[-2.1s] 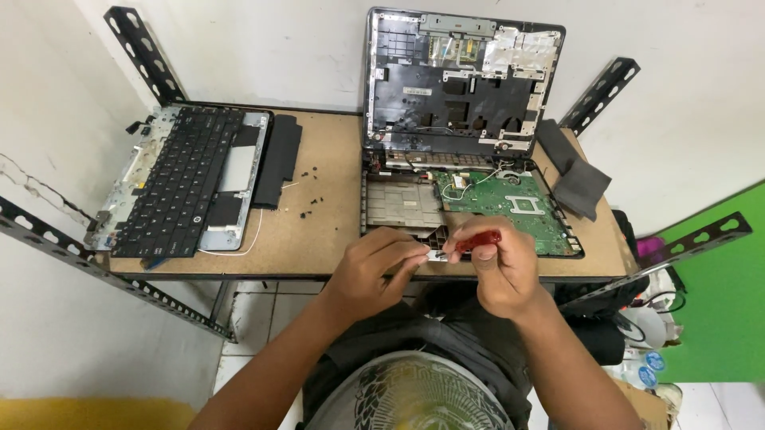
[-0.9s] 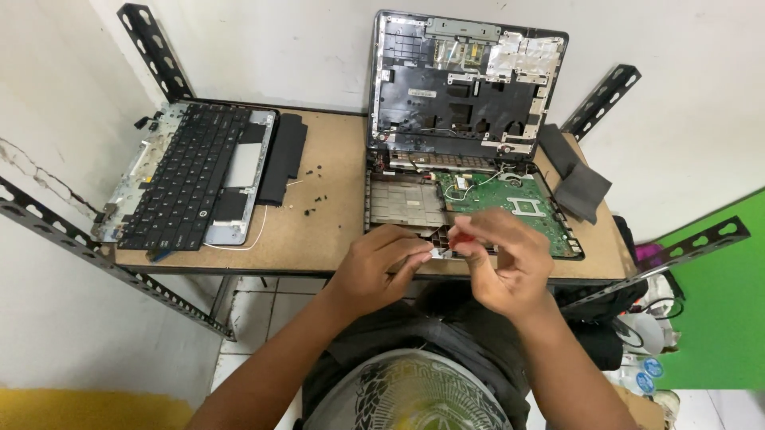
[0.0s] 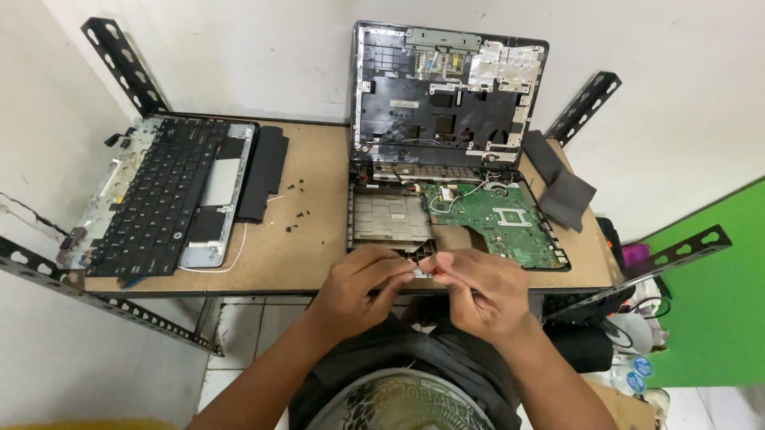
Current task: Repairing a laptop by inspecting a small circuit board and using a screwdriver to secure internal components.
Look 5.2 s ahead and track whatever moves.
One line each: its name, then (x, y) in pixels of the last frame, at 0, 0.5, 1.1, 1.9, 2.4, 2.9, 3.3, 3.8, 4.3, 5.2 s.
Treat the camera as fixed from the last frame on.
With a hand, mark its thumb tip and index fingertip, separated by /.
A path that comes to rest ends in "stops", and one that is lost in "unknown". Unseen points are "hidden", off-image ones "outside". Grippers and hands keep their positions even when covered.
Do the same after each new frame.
red-handled screwdriver: (438, 269) (443, 264) (445, 262) (446, 265) (438, 275) (447, 267) (458, 262) (457, 261) (449, 260) (460, 268)
right hand: (435, 272)/(433, 255) (430, 270)/(436, 246) (426, 270)/(447, 241) (426, 275)/(460, 245) (434, 285)/(437, 269) (440, 275)/(449, 252) (452, 254)/(463, 252) (446, 254)/(461, 243) (441, 268)/(453, 246) (445, 255)/(466, 274)

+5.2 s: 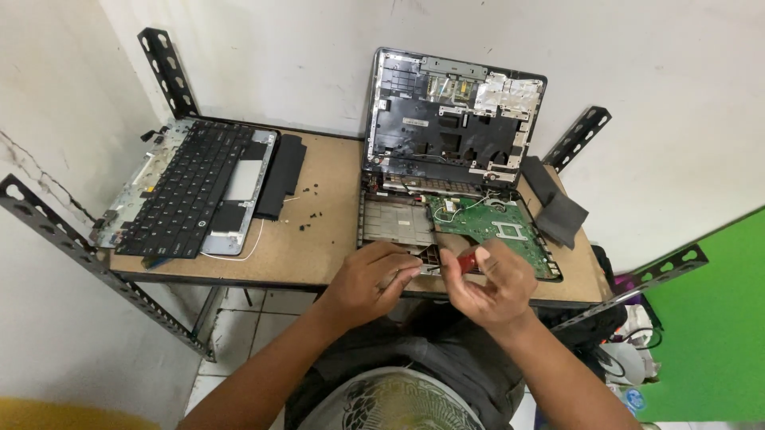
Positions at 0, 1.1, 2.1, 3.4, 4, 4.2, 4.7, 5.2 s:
red-handled screwdriver: (464, 263) (470, 263) (444, 307) (457, 303) (450, 294) (451, 294) (455, 292) (515, 276)
slim silver optical drive: (426, 270) (418, 273) (422, 281) (433, 281) (432, 263) (432, 267) (439, 267) (448, 261)
left hand: (419, 268)/(424, 262) (411, 280)/(413, 266) (329, 232)/(326, 227) (395, 269)/(397, 268) (421, 263)/(420, 253) (429, 268)/(421, 271) (456, 263)/(461, 265) (455, 260)/(457, 255)
right hand: (451, 250)/(468, 269) (474, 260)/(491, 248) (443, 295)/(442, 275) (454, 293)/(454, 275) (454, 277)/(456, 262) (453, 279)/(456, 261) (455, 279)/(458, 260) (537, 268)/(546, 261)

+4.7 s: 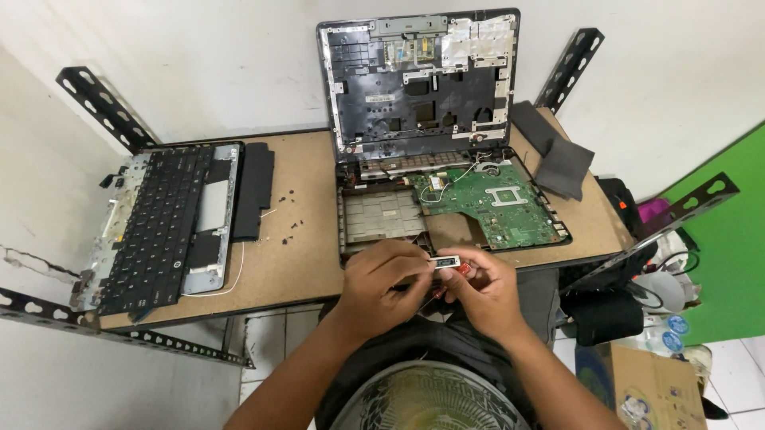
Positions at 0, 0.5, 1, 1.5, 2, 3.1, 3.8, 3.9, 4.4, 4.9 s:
red-handled screwdriver: (447, 284) (507, 258) (496, 244) (490, 245) (487, 249) (490, 243) (441, 253) (440, 253) (437, 259) (436, 274)
slim silver optical drive: (421, 265) (424, 263) (426, 263) (424, 264) (424, 264) (419, 261) (407, 264) stops
left hand: (433, 263)/(437, 267) (432, 259)/(432, 255) (435, 261)/(434, 256) (435, 261)/(432, 258) (432, 260)/(431, 262) (437, 270)/(428, 230) stops
right hand: (444, 271)/(445, 249) (529, 247)/(540, 234) (506, 240)/(534, 224) (498, 243)/(525, 226) (488, 255)/(520, 232) (486, 247)/(502, 220) (414, 265)/(429, 231) (415, 263)/(430, 231) (411, 266)/(420, 239) (411, 277)/(415, 258)

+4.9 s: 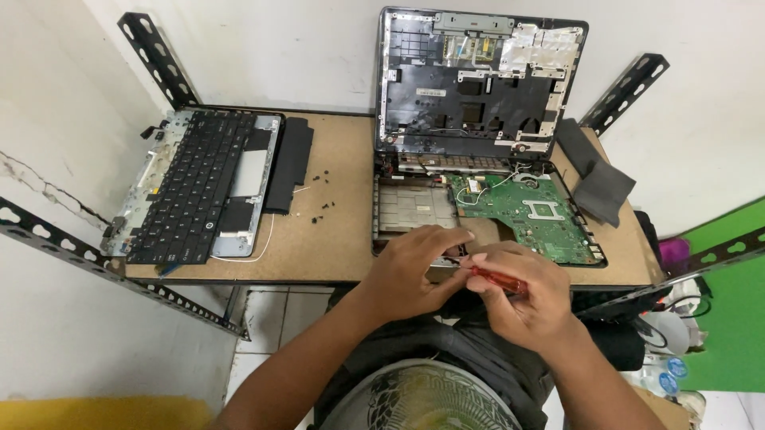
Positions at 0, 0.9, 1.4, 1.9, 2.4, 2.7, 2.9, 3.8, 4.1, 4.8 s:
red-handled screwdriver: (488, 275) (496, 299) (510, 282) (513, 280) (513, 279) (517, 281) (520, 280) (520, 279) (515, 285) (520, 277)
left hand: (473, 265)/(478, 230) (467, 272)/(468, 243) (465, 273)/(458, 250) (462, 266)/(455, 255) (458, 258)/(458, 250) (458, 260)/(457, 252) (461, 261)/(457, 251) (460, 264)/(461, 253) (460, 262)/(456, 256) (473, 283)/(464, 246)
right hand: (460, 274)/(468, 256) (482, 298)/(485, 294) (503, 287)/(509, 279) (504, 282)/(510, 278) (508, 283)/(515, 276) (509, 284)/(517, 277) (511, 282)/(519, 275) (510, 284)/(517, 275) (501, 287)/(504, 281) (511, 283)/(516, 273)

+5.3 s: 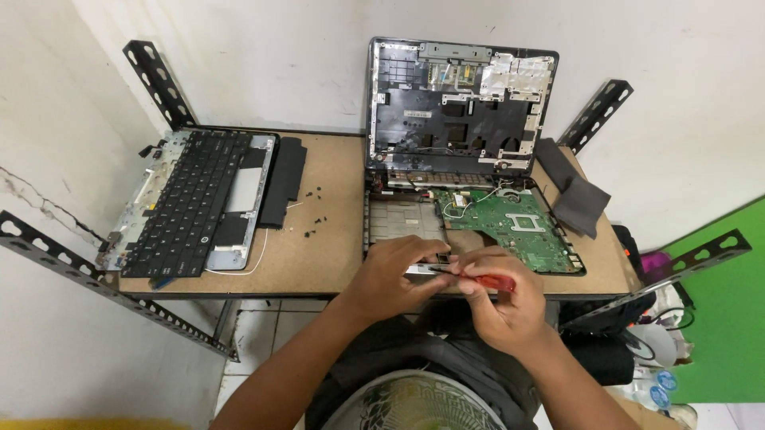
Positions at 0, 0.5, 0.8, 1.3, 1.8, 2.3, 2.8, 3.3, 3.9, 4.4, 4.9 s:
red-handled screwdriver: (478, 278) (470, 274) (466, 273) (481, 271) (488, 271) (484, 272) (482, 272) (466, 275) (460, 276) (457, 272) (458, 267)
left hand: (453, 284)/(447, 250) (452, 274)/(446, 257) (451, 274)/(442, 261) (447, 275)/(447, 260) (444, 270)/(448, 263) (443, 267)/(448, 262) (447, 274)/(448, 253) (447, 277)/(445, 252) (446, 277)/(441, 256) (448, 277)/(442, 259) (445, 276)/(442, 265)
right hand: (462, 286)/(467, 272) (453, 274)/(460, 267) (451, 273)/(455, 265) (465, 271)/(471, 264) (476, 272)/(484, 265) (472, 273)/(480, 265) (468, 274)/(477, 264) (447, 276)/(453, 265) (444, 278)/(450, 266) (440, 278)/(448, 262) (439, 270)/(447, 254)

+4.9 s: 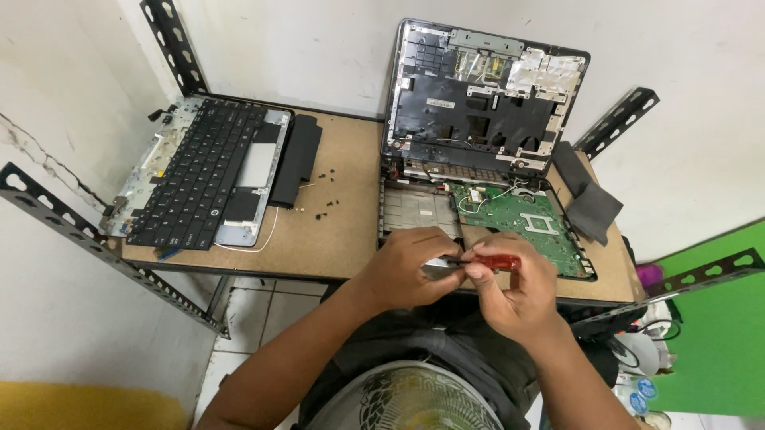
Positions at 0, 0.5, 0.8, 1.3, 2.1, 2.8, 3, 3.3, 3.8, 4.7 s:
red-handled screwdriver: (486, 262) (489, 258) (503, 250) (511, 252) (510, 255) (504, 255) (499, 250) (489, 249) (486, 248) (478, 235)
right hand: (467, 263)/(475, 248) (471, 260)/(479, 245) (491, 251)/(501, 232) (503, 252)/(514, 235) (499, 258)/(509, 241) (490, 257)/(502, 237) (478, 255)/(497, 233) (465, 255)/(487, 231) (467, 253)/(488, 230) (458, 247)/(477, 210)

